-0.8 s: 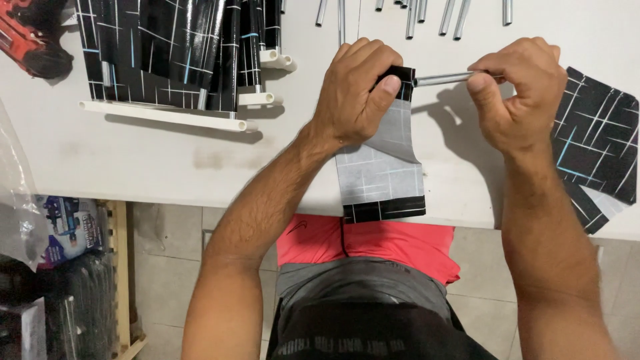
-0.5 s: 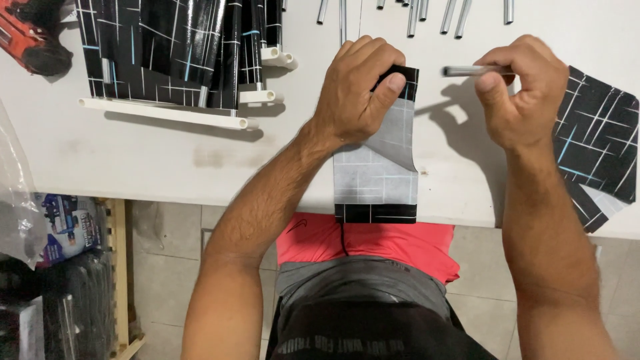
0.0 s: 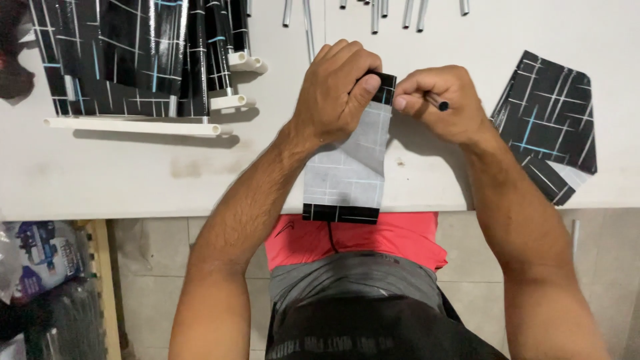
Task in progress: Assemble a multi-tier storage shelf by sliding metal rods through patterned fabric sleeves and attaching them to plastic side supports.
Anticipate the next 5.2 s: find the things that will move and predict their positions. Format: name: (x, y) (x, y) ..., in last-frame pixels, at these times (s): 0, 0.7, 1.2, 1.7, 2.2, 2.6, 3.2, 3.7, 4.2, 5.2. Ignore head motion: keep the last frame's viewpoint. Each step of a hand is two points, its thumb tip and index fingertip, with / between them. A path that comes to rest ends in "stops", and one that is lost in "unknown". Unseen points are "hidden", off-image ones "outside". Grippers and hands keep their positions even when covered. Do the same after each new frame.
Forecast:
metal rod: (432, 99) (449, 97) (597, 58) outside (410, 44) (397, 46) (405, 64) (402, 64) (403, 65) (402, 75)
gray fabric sleeve with black patterned hems: (350, 150) (363, 152) (414, 139) (379, 138) (345, 141) (349, 135) (335, 144) (330, 150) (329, 152) (323, 167)
gray fabric sleeve with black patterned hems: hidden hidden (493, 114) (555, 95) (381, 127) (376, 106) stops
left hand: (375, 77)/(375, 81) (390, 79)/(394, 80) (372, 72)/(370, 74) (322, 72)/(346, 64) (348, 47)/(336, 67) (333, 53)/(353, 54) (345, 50)/(347, 70) (345, 52)/(346, 73) (347, 54)/(351, 74) (357, 72)/(353, 92)
right hand: (394, 98)/(396, 107) (410, 97)/(422, 108) (563, 62)/(551, 73) (626, 38)/outside (419, 47)/(420, 63) (412, 53)/(402, 56) (406, 69)/(400, 64) (408, 67)/(402, 62) (409, 68)/(400, 63) (408, 75)/(401, 66)

